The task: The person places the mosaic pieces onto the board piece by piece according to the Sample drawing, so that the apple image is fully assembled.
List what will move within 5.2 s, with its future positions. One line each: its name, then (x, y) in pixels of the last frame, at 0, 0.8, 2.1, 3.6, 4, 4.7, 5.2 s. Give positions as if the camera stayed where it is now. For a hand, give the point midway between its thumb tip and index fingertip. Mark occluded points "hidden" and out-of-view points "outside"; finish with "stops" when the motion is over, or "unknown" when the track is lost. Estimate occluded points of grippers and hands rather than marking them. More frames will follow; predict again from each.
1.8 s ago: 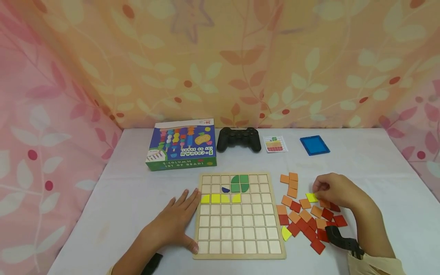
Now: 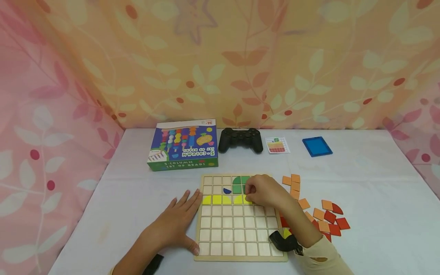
yellow quarter-circle tile: (287, 233) (287, 233) (285, 210) (256, 200) stops
orange square tile: (287, 180) (287, 180) (287, 180) (287, 180) (286, 182) (284, 182) (253, 190)
right hand: (246, 198) (257, 198) (283, 215) (259, 204) (282, 186) (282, 181) (249, 191)

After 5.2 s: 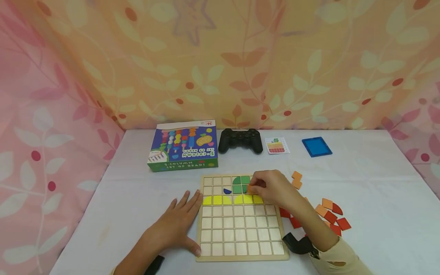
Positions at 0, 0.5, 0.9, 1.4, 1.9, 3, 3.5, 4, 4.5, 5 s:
orange square tile: (252, 190) (207, 208) stops
orange square tile: (297, 176) (297, 176) (297, 176) (296, 175) (295, 175) (232, 199) (214, 212) stops
right hand: (248, 191) (206, 211) (207, 214) (267, 178) (294, 178) (230, 200) (215, 213) (220, 219) (217, 231) (245, 212)

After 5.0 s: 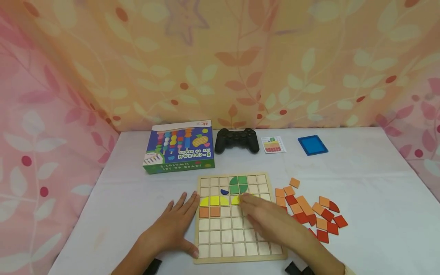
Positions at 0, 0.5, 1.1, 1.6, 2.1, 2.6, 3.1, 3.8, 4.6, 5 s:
orange square tile: (295, 183) (294, 184) (288, 187) (254, 204) (228, 215) (224, 212) stops
orange square tile: (280, 192) (280, 192) (280, 192) (280, 192) (280, 192) (280, 192) (280, 192) (280, 193) (267, 196) (238, 209)
right hand: (242, 212) (291, 189) (285, 188) (250, 207) (227, 219) (224, 218) (228, 216) (277, 194) (264, 196) (236, 210)

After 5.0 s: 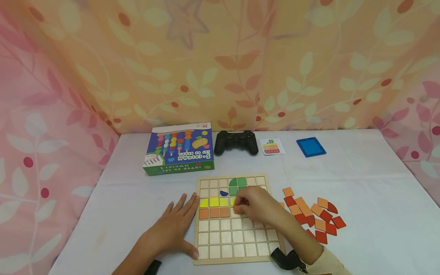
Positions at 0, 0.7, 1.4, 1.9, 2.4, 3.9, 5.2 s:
wooden grid board: (237, 219) (237, 219) (237, 219) (237, 219) (237, 219) (237, 219) (240, 209)
orange square tile: (287, 192) (287, 192) (288, 191) (267, 194) (244, 212) (249, 203) (249, 203)
orange square tile: (282, 205) (282, 205) (282, 205) (282, 205) (282, 205) (278, 206) (276, 196)
right hand: (236, 211) (245, 207) (283, 191) (261, 196) (240, 218) (277, 209) (270, 201)

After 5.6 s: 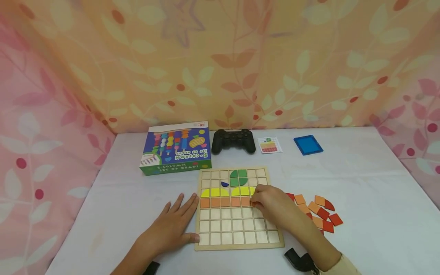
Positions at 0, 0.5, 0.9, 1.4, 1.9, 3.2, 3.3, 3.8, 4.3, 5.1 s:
orange square tile: (300, 199) (300, 199) (300, 199) (298, 197) (282, 192) (204, 214) stops
orange square tile: (292, 208) (292, 208) (292, 208) (292, 208) (292, 208) (292, 208) (293, 208) (294, 208) (288, 204) (213, 213)
red square tile: (291, 196) (291, 196) (291, 196) (291, 196) (291, 196) (291, 196) (291, 196) (291, 196) (280, 192) (281, 192)
right hand: (252, 206) (278, 195) (298, 201) (294, 200) (274, 198) (234, 210) (251, 206) (290, 212) (284, 208) (216, 216)

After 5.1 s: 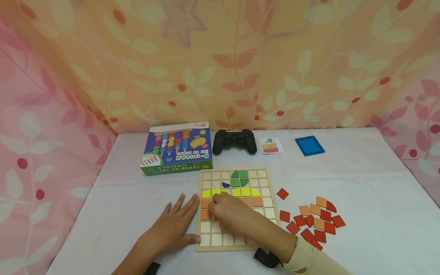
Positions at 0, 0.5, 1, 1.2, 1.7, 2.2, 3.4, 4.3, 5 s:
orange square tile: (305, 211) (305, 211) (303, 210) (303, 210) (275, 208) (224, 215) stops
orange square tile: (321, 202) (321, 202) (321, 202) (321, 202) (321, 202) (321, 202) (322, 201) (279, 203) (236, 214)
right hand: (217, 217) (225, 230) (298, 214) (300, 212) (270, 212) (223, 218) (316, 203) (273, 206) (235, 220)

